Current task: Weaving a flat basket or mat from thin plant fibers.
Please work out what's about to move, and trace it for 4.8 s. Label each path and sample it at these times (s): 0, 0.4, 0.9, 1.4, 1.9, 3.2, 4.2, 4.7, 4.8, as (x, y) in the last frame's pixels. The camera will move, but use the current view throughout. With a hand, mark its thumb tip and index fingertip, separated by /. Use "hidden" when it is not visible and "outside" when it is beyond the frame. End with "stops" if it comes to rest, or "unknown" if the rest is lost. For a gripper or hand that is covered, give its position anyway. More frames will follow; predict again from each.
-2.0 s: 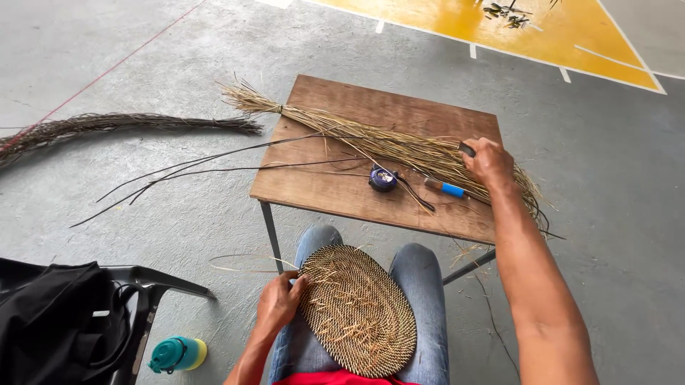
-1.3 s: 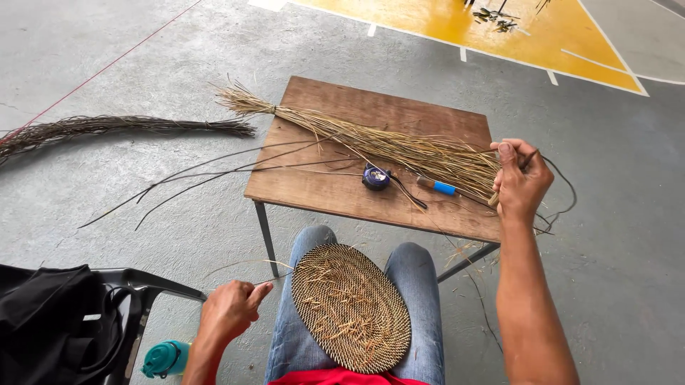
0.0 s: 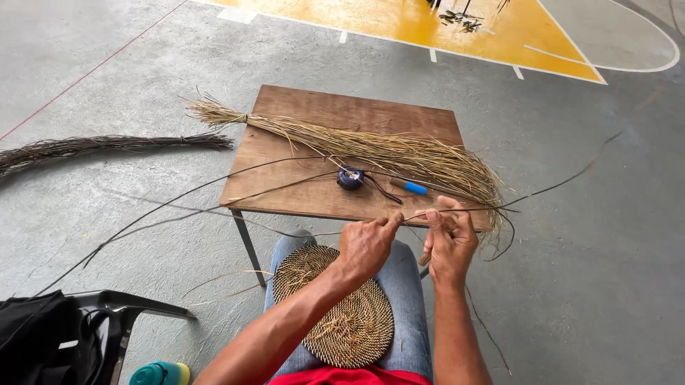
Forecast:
small knife with white-taped wooden handle: (427, 256) (423, 259) (432, 257) (559, 227) (543, 190) hidden (443, 275) (417, 309) (404, 338)
long dark vine strand: (411, 218) (408, 222) (405, 223) (301, 175) (359, 141) (163, 179) (180, 247) (174, 265) (174, 267)
left hand: (387, 231)/(397, 215) (383, 237)/(392, 216) (375, 239)/(387, 219) (260, 186)/(264, 180) (191, 221)/(198, 212) (172, 175)/(186, 172) (356, 259)/(362, 250) (379, 263)/(386, 248) (381, 254)/(382, 243)
right hand: (432, 212)/(437, 202) (430, 214)/(429, 208) (448, 212)/(444, 208) (598, 187)/(593, 188) (573, 142)/(576, 142) (368, 295)/(358, 295) (418, 256)/(422, 253) (418, 269)/(418, 258) (412, 294)/(400, 281)

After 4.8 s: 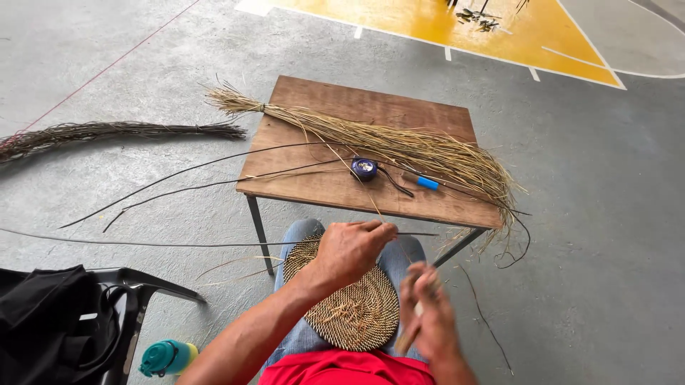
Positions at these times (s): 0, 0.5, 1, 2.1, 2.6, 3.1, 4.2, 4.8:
small knife with white-taped wooden handle: (412, 326) (431, 262) (415, 247) (455, 270) (394, 252) (402, 256) (402, 256) (424, 250)
long dark vine strand: (193, 245) (189, 255) (186, 272) (180, 270) (179, 272) (177, 276) (178, 279) (169, 280)
left hand: (393, 243)/(394, 232) (391, 237)/(389, 232) (391, 254)/(393, 245) (356, 243)/(358, 235) (373, 257)/(377, 248) (372, 265)/(375, 254) (365, 266)/(367, 257) (338, 252)/(340, 244)
right hand: (422, 283)/(410, 271) (428, 259)/(418, 255) (412, 252)/(421, 242) (467, 254)/(455, 249) (397, 258)/(401, 247) (412, 257)/(413, 249) (406, 261)/(407, 253) (428, 253)/(428, 234)

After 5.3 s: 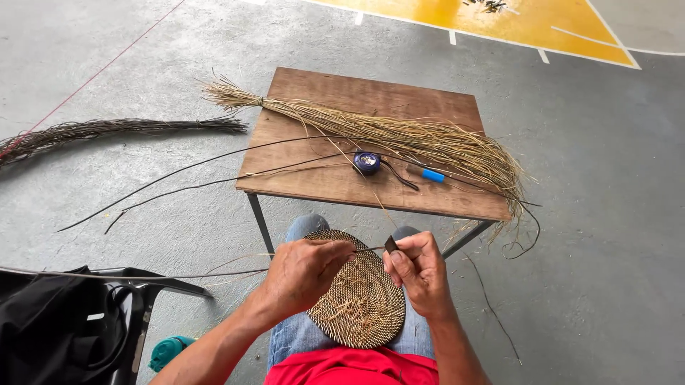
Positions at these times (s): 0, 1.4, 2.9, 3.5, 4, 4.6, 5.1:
oval woven mat: (350, 290) (350, 290) (346, 283) (330, 274) (357, 259) (366, 263) (368, 263)
small knife with white-taped wooden handle: (393, 249) (415, 179) (418, 185) stops
long dark vine strand: (171, 277) (119, 279) (121, 267) (106, 257) (109, 208) (157, 203) (162, 207)
left hand: (350, 257)/(351, 249) (294, 261)/(314, 242) (299, 244)/(287, 250) (306, 230)/(294, 237) (319, 189)/(330, 178) (374, 238)/(372, 233) (368, 242)/(376, 233)
right hand: (396, 255)/(400, 249) (424, 191)/(423, 185) (305, 322)/(305, 283) (344, 295)/(337, 266) (409, 259)/(409, 243) (404, 258)/(403, 245) (402, 257)/(401, 244)

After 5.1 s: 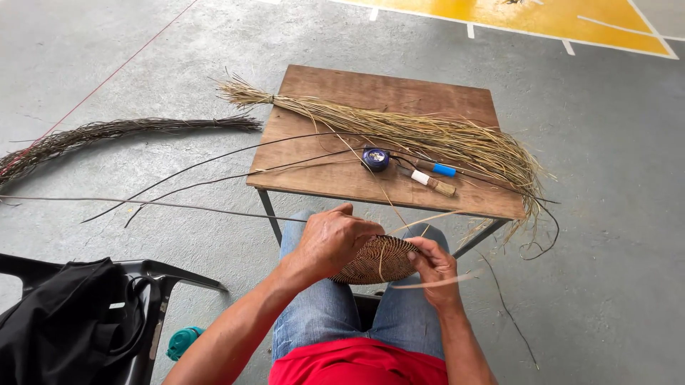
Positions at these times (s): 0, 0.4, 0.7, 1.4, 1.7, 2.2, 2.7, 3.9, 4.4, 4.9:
long dark vine strand: (171, 204) (174, 214) (173, 218) (172, 205) (172, 208) (171, 203) (170, 197) (175, 192) (170, 195) (177, 198)
thin pale weaving strand: (433, 283) (433, 283) (433, 283) (433, 283) (433, 283) (430, 190) (403, 209) (341, 295) (534, 196) (370, 229)
left hand: (373, 239)/(381, 230) (375, 237)/(378, 228) (370, 239)/(376, 229) (377, 234)/(378, 228) (374, 233)/(373, 226) (374, 236)/(376, 229) (379, 230)/(375, 226) (373, 221)/(372, 215) (371, 220)/(369, 214) (369, 231)/(373, 222)
right hand: (410, 255)/(409, 242) (410, 254)/(410, 241) (410, 254)/(409, 241) (410, 253)/(411, 240) (403, 251)/(410, 234) (393, 215)/(396, 213) (378, 244)/(387, 237) (298, 346)/(291, 340) (464, 172)/(454, 174) (385, 191)/(381, 184)

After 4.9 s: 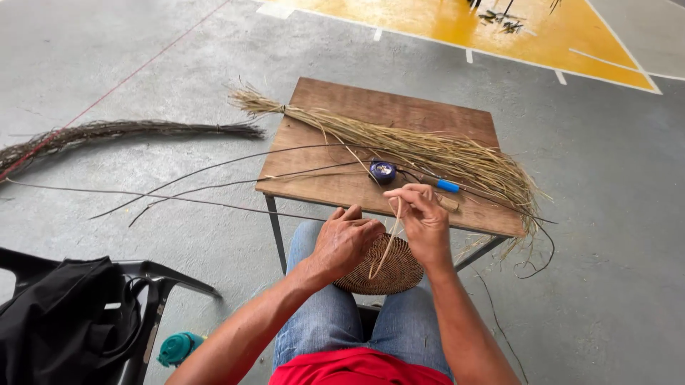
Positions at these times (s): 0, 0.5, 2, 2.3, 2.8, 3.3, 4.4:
thin pale weaving strand: (392, 235) (390, 240) (379, 219) (411, 242) (395, 246) (410, 198) (407, 188)
right hand: (394, 200)/(390, 193) (391, 221)/(391, 215) (369, 252)/(373, 244) (352, 292)/(356, 276) (359, 295)/(352, 288) (381, 245)/(386, 237) (380, 242)/(385, 237)

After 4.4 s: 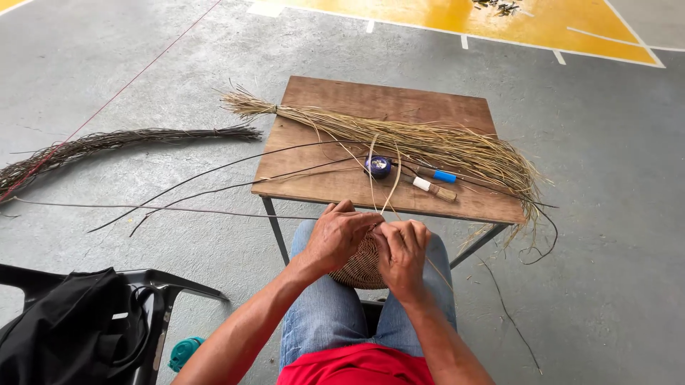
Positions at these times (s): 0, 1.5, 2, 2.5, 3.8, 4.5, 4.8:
oval woven mat: (364, 262) (371, 244) (366, 242) (381, 258) (379, 261) (385, 256) (386, 255)
long dark vine strand: (187, 210) (180, 207) (177, 185) (189, 195) (187, 199) (186, 208) (188, 197)
thin pale weaving strand: (395, 180) (340, 282) (428, 226) (497, 236) (434, 312) (431, 278) (461, 274)
left hand: (372, 229)/(380, 218) (363, 209)/(370, 200) (364, 207)/(371, 201) (387, 240)/(390, 230) (378, 249)/(383, 238) (382, 243)/(389, 230) (386, 243)/(393, 230)
right hand: (374, 235)/(378, 230) (287, 366)/(287, 361) (619, 220)/(586, 220) (467, 222)/(459, 213) (399, 233)/(392, 235) (405, 223)/(396, 228) (406, 224)/(398, 229)

